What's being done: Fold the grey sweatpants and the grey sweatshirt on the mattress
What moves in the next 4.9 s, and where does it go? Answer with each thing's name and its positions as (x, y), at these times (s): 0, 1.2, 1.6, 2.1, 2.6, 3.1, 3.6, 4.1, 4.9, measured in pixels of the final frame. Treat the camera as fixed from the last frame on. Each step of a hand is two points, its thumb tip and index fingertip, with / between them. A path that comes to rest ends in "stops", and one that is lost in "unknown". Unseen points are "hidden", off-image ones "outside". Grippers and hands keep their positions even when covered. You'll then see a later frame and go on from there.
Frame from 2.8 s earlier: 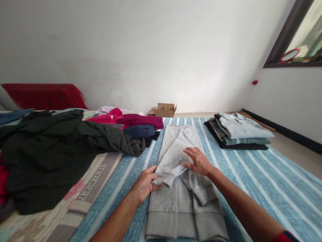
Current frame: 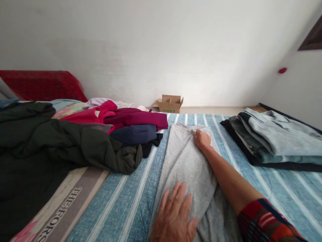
grey sweatshirt: (190, 185) (194, 184) (196, 197) (198, 211) (197, 214) (199, 216) (200, 222) (201, 224) (200, 221)
left hand: (192, 222)/(192, 199) (187, 217)/(191, 193) (192, 217)/(191, 193) (188, 218)/(187, 193) outside/(187, 215) (176, 239)/outside (178, 241)/outside (178, 241)/outside outside/(194, 229)
right hand: (194, 133)/(196, 134) (185, 150)/(190, 140) (190, 158)/(195, 147) (196, 172)/(200, 157) (196, 195)/(197, 174) (197, 195)/(196, 175) (208, 222)/(199, 203) (201, 218)/(202, 225) (206, 220)/(203, 227)

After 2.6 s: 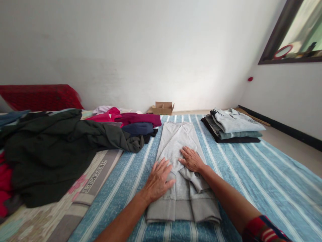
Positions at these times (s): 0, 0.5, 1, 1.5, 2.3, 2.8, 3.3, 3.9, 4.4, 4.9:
left hand: (171, 179)/(172, 167) (166, 175)/(167, 179) (166, 174)/(166, 179) (167, 174)/(165, 178) (174, 179)/(176, 173) (172, 173)/(175, 173) (171, 172)/(174, 174) (171, 177)/(176, 172) (170, 179)/(175, 177) (177, 188)/(179, 173)
right hand: (179, 160)/(181, 151) (179, 160)/(180, 151) (184, 170)/(180, 161) (180, 167)/(181, 171) (183, 169)/(181, 172) (183, 170)/(182, 173) (179, 171)/(181, 173) (179, 172)/(184, 176) (180, 178)/(180, 178) (179, 179)/(178, 177)

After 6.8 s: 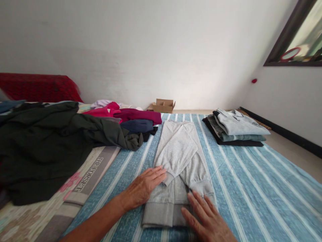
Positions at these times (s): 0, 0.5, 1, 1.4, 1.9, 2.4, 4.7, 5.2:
grey sweatshirt: (180, 171) (180, 172) (180, 174) (178, 168) (177, 163) (177, 162) (174, 154) (175, 154)
left hand: (153, 183)/(167, 179) (148, 184)/(163, 177) (144, 183)/(161, 176) (145, 181)/(161, 174) (147, 179)/(160, 172) (147, 177)/(160, 171) unknown
right hand: (190, 231)/(182, 210) (192, 226)/(182, 216) (192, 229)/(184, 217) (165, 187)/(165, 182) (163, 180)/(165, 179) (162, 179)/(164, 177) (171, 132)/(175, 129) (171, 132)/(175, 128)

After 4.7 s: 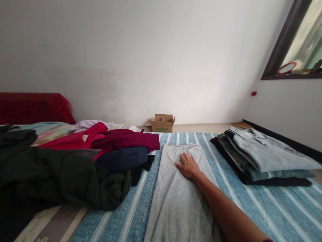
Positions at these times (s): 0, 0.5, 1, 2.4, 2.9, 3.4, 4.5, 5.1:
grey sweatshirt: (183, 200) (184, 203) outside outside outside outside outside outside
right hand: (176, 162)/(180, 156) (176, 163)/(181, 156) (192, 227)/(190, 214) outside unknown

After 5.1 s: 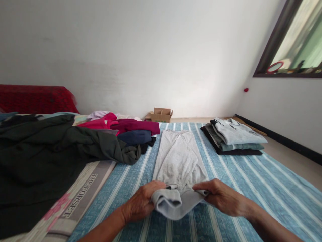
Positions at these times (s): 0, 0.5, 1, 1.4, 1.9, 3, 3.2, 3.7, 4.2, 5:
grey sweatshirt: (179, 176) (189, 197) (196, 188) (181, 163) (181, 159) (184, 163) (182, 166) stops
left hand: (162, 201)/(170, 193) (172, 232)/(174, 228) unknown
right hand: (209, 201)/(195, 205) (234, 226)/(226, 235) (232, 201)/(221, 203) (189, 144)/(186, 145) (192, 142)/(187, 142) (190, 145)/(190, 139) (191, 143)/(194, 137) (185, 157)/(187, 149) (185, 157)/(189, 148) (183, 168)/(187, 158)

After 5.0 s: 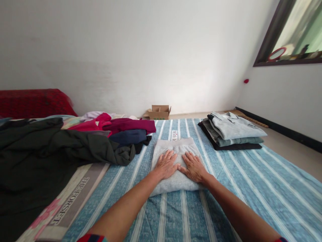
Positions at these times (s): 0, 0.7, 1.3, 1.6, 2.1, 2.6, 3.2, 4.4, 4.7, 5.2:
left hand: (179, 164)/(177, 155) (166, 172)/(165, 160) (156, 184)/(152, 176) (162, 186)/(161, 177) (164, 185)/(163, 177) (157, 176)/(154, 163) (176, 177)/(171, 165) (181, 157)/(174, 149) (179, 155)/(171, 149) (179, 155)/(171, 149)
right hand: (177, 167)/(183, 156) (171, 173)/(178, 159) unknown

